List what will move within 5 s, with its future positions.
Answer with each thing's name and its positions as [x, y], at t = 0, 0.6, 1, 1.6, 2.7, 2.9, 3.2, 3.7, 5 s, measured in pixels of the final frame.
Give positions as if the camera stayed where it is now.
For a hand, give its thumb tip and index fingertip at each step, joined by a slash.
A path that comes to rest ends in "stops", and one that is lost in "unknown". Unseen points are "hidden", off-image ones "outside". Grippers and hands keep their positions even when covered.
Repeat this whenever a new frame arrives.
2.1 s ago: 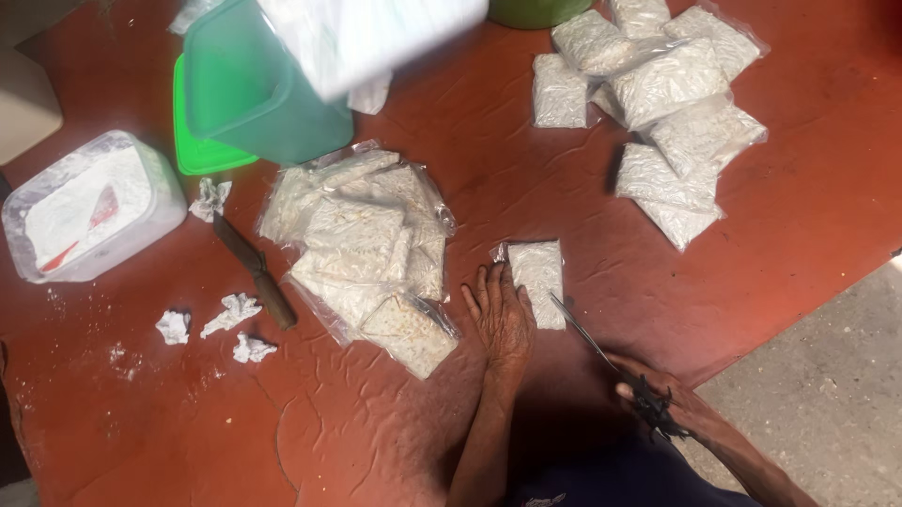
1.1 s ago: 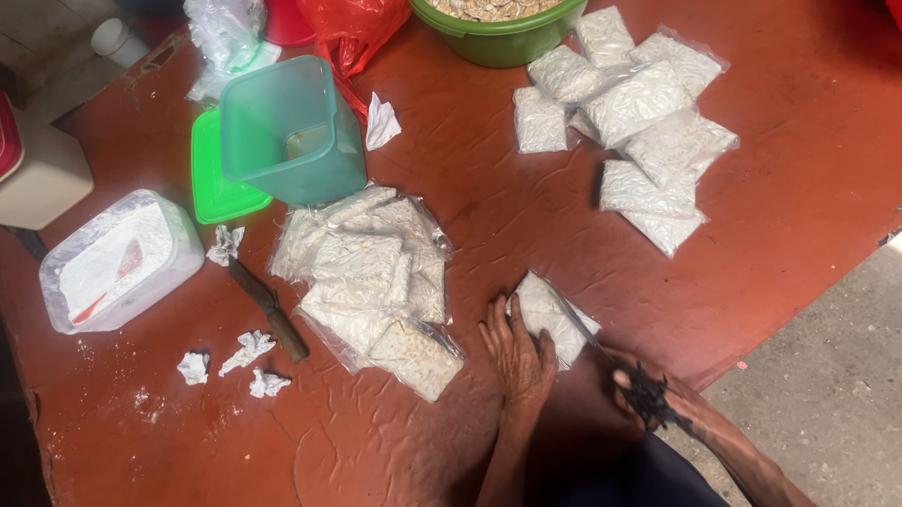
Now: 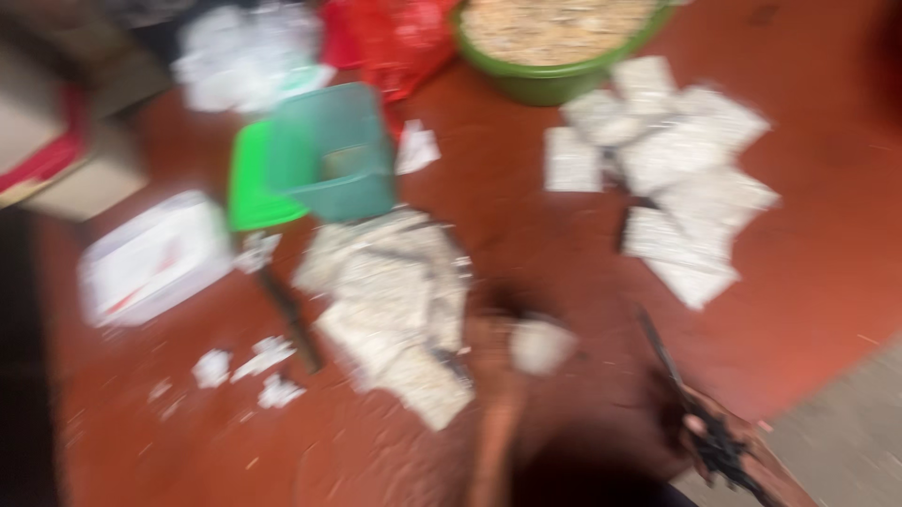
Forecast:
black-handled scissors: [693, 411] [781, 382] [712, 417] [710, 453] [617, 389] [586, 339] [635, 418] [636, 401] [616, 362]
plastic-wrapped tempeh packet: [540, 346] [497, 272] [471, 224] stops
plastic-wrapped tempeh packet: [674, 239] [710, 260] [691, 269] [577, 337] [562, 331] [563, 329] [564, 331] [591, 346] [617, 340]
left hand: [500, 322]/[501, 308] [620, 262]/[609, 250] [643, 264]/[630, 257] [542, 324]/[532, 305] [545, 337]/[534, 315] [545, 336]/[534, 314] [543, 335]/[529, 307] [566, 333]/[542, 301] [564, 328]/[560, 315]
right hand: [745, 444]/[687, 392] [837, 435]/[782, 380] [712, 437]/[709, 396] [755, 498]/[697, 436] [614, 402]/[609, 371] [582, 343]/[577, 327] [637, 401]/[629, 387] [644, 419]/[635, 416] [661, 389]/[627, 383]

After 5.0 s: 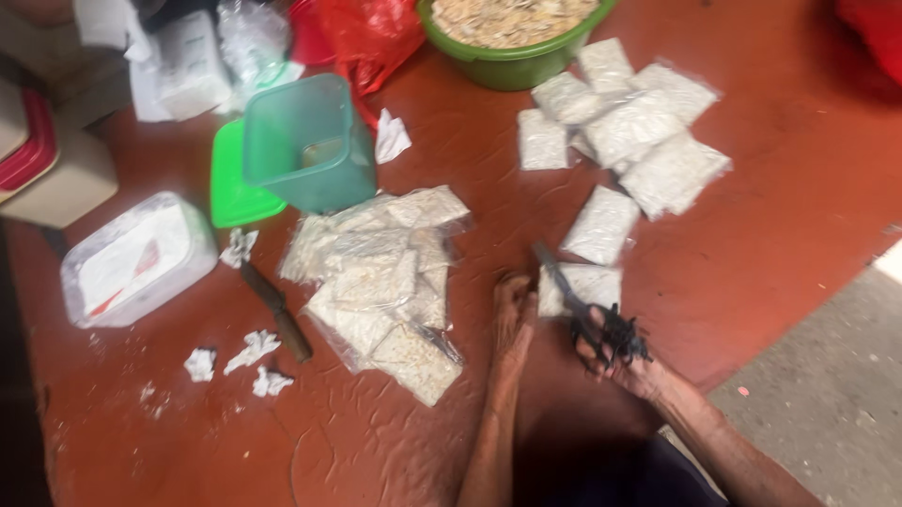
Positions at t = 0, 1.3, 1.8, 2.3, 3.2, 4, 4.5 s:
black-handled scissors: [584, 315] outside outside outside [775, 436] [682, 288] [723, 306]
plastic-wrapped tempeh packet: [579, 290] [888, 501] outside [893, 490] [647, 377] [464, 245] [464, 245]
plastic-wrapped tempeh packet: [600, 225] [600, 225] [600, 225] [600, 225] [600, 225] [624, 222] [621, 235]
left hand: [532, 292]/[527, 281] outside outside outside [651, 369]/[626, 330] [632, 250]/[623, 215] [703, 385]/[691, 340]
right hand: [627, 334]/[596, 334] outside unknown

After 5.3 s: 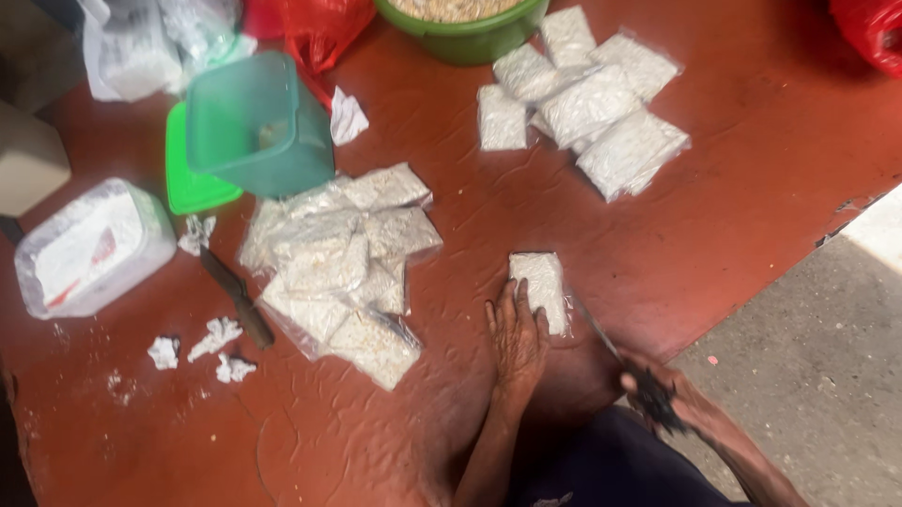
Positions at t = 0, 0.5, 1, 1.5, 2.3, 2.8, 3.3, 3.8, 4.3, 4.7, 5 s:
black-handled scissors: [631, 372] [628, 389] [570, 318] [618, 376] [555, 294] [649, 327] [683, 192] [629, 200] [565, 295] [601, 320] [613, 341]
plastic-wrapped tempeh packet: [538, 292] [537, 292] [539, 290] [539, 296] [540, 295] [542, 312] [495, 264] [415, 180] stops
plastic-wrapped tempeh packet: [588, 106] [588, 106] [588, 106] [588, 106] [588, 106] [588, 106] [588, 106] [542, 166] [522, 337] [498, 301] [503, 299]
left hand: [538, 308]/[519, 279] [529, 312]/[509, 285] [530, 310]/[512, 286] [526, 289]/[510, 262] [531, 294]/[511, 263] [511, 270]/[514, 269] [416, 156]/[390, 137] [513, 160]/[502, 143] [489, 323]/[484, 295] [458, 307]/[434, 291] [481, 304]/[455, 292]
right hand: [622, 377]/[620, 353] [621, 395]/[620, 375] [580, 336]/[560, 305] [638, 386]/[603, 355] [562, 299]/[556, 304] [658, 327]/[666, 363] [722, 191]/[674, 176] [658, 212]/[626, 200] [563, 309]/[540, 283] [609, 326]/[567, 305] [614, 355]/[603, 330]

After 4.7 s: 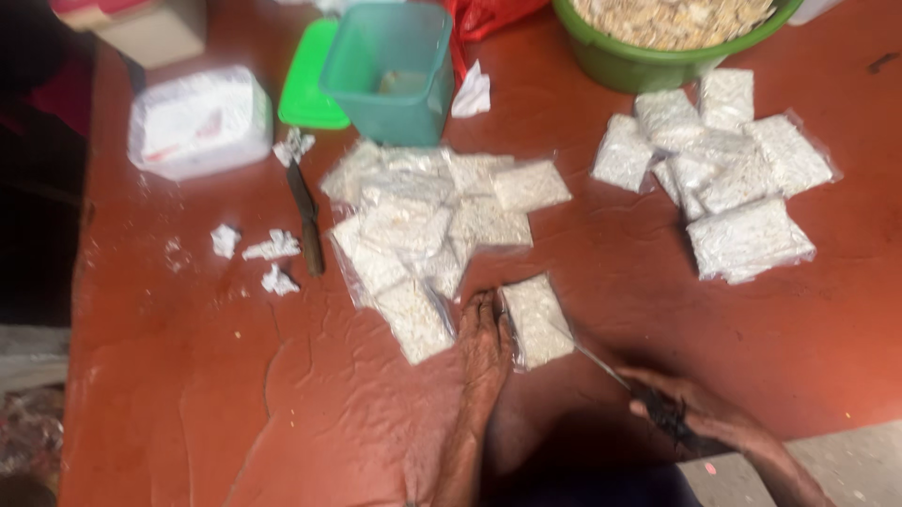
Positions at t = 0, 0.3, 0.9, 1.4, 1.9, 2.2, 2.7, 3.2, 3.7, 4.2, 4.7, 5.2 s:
black-handled scissors: [641, 394] [637, 413] [558, 336] [575, 330] [631, 354] [615, 363] [613, 387] [577, 388] [558, 396] [543, 348] [710, 405] [799, 304]
plastic-wrapped tempeh packet: [537, 321] [541, 321] [537, 313] [545, 321] [558, 327] [561, 325] [550, 330] [524, 352] [532, 345] [531, 344] [479, 338] [380, 241]
left hand: [503, 314]/[486, 289] [525, 320]/[505, 298] [517, 317]/[502, 304] [523, 324]/[503, 299] [535, 319]/[516, 289] [538, 320]/[516, 287] [528, 322]/[507, 293] [509, 332]/[497, 312] [517, 332]/[500, 303] [516, 327]/[507, 302] [414, 295]/[416, 288] [622, 232]/[605, 200]
right hand: [650, 406]/[612, 362] [633, 428]/[629, 397] [597, 363]/[555, 325] [607, 344]/[564, 310] [632, 385]/[629, 347] [630, 394]/[626, 363] [623, 409]/[632, 390] [577, 401]/[590, 403] [568, 397]/[572, 413] [551, 355]/[548, 381] [710, 416]/[686, 407] [827, 336]/[800, 285]

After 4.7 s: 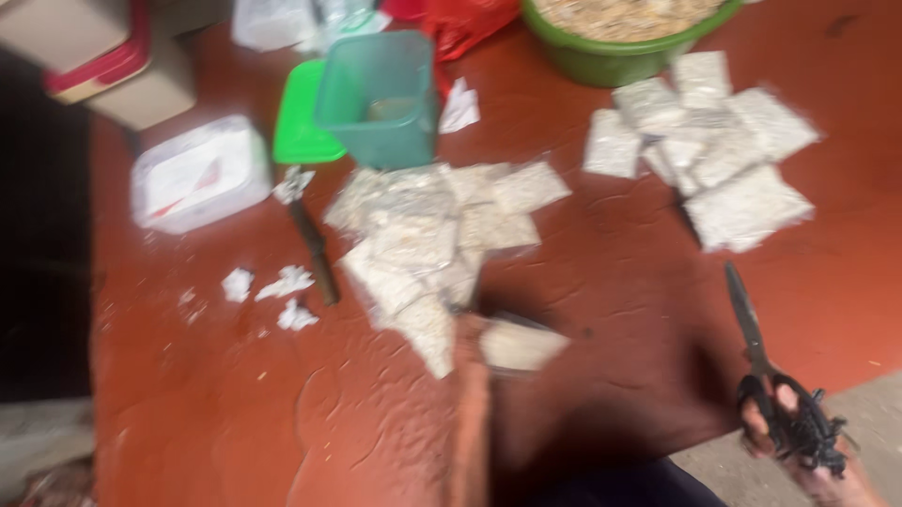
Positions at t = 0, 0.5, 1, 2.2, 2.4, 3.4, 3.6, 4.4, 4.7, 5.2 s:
black-handled scissors: [765, 377] [836, 263] [726, 348] [549, 486] outside [509, 484] [529, 484] [485, 428] [514, 463] [452, 412]
plastic-wrapped tempeh packet: [521, 345] [408, 261] stops
plastic-wrapped tempeh packet: hidden [745, 233] [661, 289] [433, 430] [430, 437] [439, 435] [446, 437] [461, 426] [463, 430] [466, 432]
plastic-wrapped tempeh packet: [746, 207] [746, 207] [650, 269] [515, 347] stops
left hand: [451, 310]/[450, 303] [648, 218]/[623, 190] [614, 266]/[602, 241] [429, 474]/[426, 452] [407, 449]/[386, 430] [412, 454]/[378, 429] [413, 444]/[384, 413] [420, 430]/[399, 410] [397, 420]/[397, 412] [407, 417]/[412, 411]
right hand: [770, 389]/[740, 384] [875, 289]/[830, 245] [737, 358]/[710, 318] outside/[540, 461] outside/[540, 490] [499, 497]/[491, 460] [511, 498]/[512, 462] [484, 439]/[499, 442] [504, 464]/[516, 465] [467, 407]/[478, 435]

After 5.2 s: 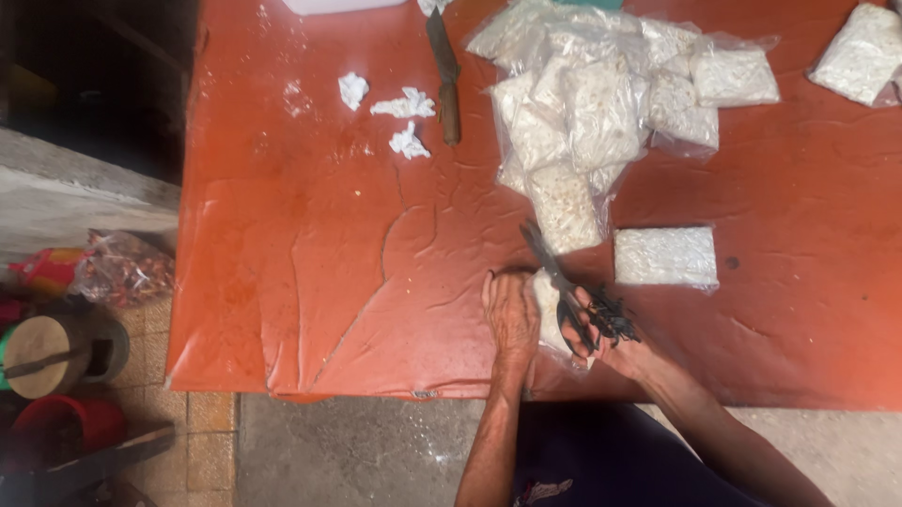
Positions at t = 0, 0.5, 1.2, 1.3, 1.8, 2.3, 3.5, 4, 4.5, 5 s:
black-handled scissors: [571, 293] [730, 331] [645, 409] [583, 405] [484, 394] [464, 379] [501, 340] [479, 347] [437, 279] [693, 339]
plastic-wrapped tempeh packet: [561, 318] [543, 114] [572, 95] stops
plastic-wrapped tempeh packet: [665, 256] [665, 256] [534, 327] [474, 317] [414, 299] [430, 284] [443, 293] [447, 298] [447, 328] [439, 216]
left hand: [528, 280]/[530, 277] [482, 101]/[466, 73] [516, 352]/[528, 315] [450, 334]/[469, 306] [384, 308]/[372, 284] [402, 294]/[391, 269] [417, 285]/[407, 250] [420, 286]/[405, 250] [422, 283]/[417, 264] [392, 165]/[402, 170]
right hand: [591, 294]/[591, 323] [767, 351]/[729, 329] [636, 421]/[628, 378] [580, 431]/[571, 390] [472, 401]/[479, 371] [449, 388]/[464, 352] [493, 349]/[495, 327] [473, 353]/[480, 333] [436, 303]/[433, 277] [679, 365]/[712, 325]

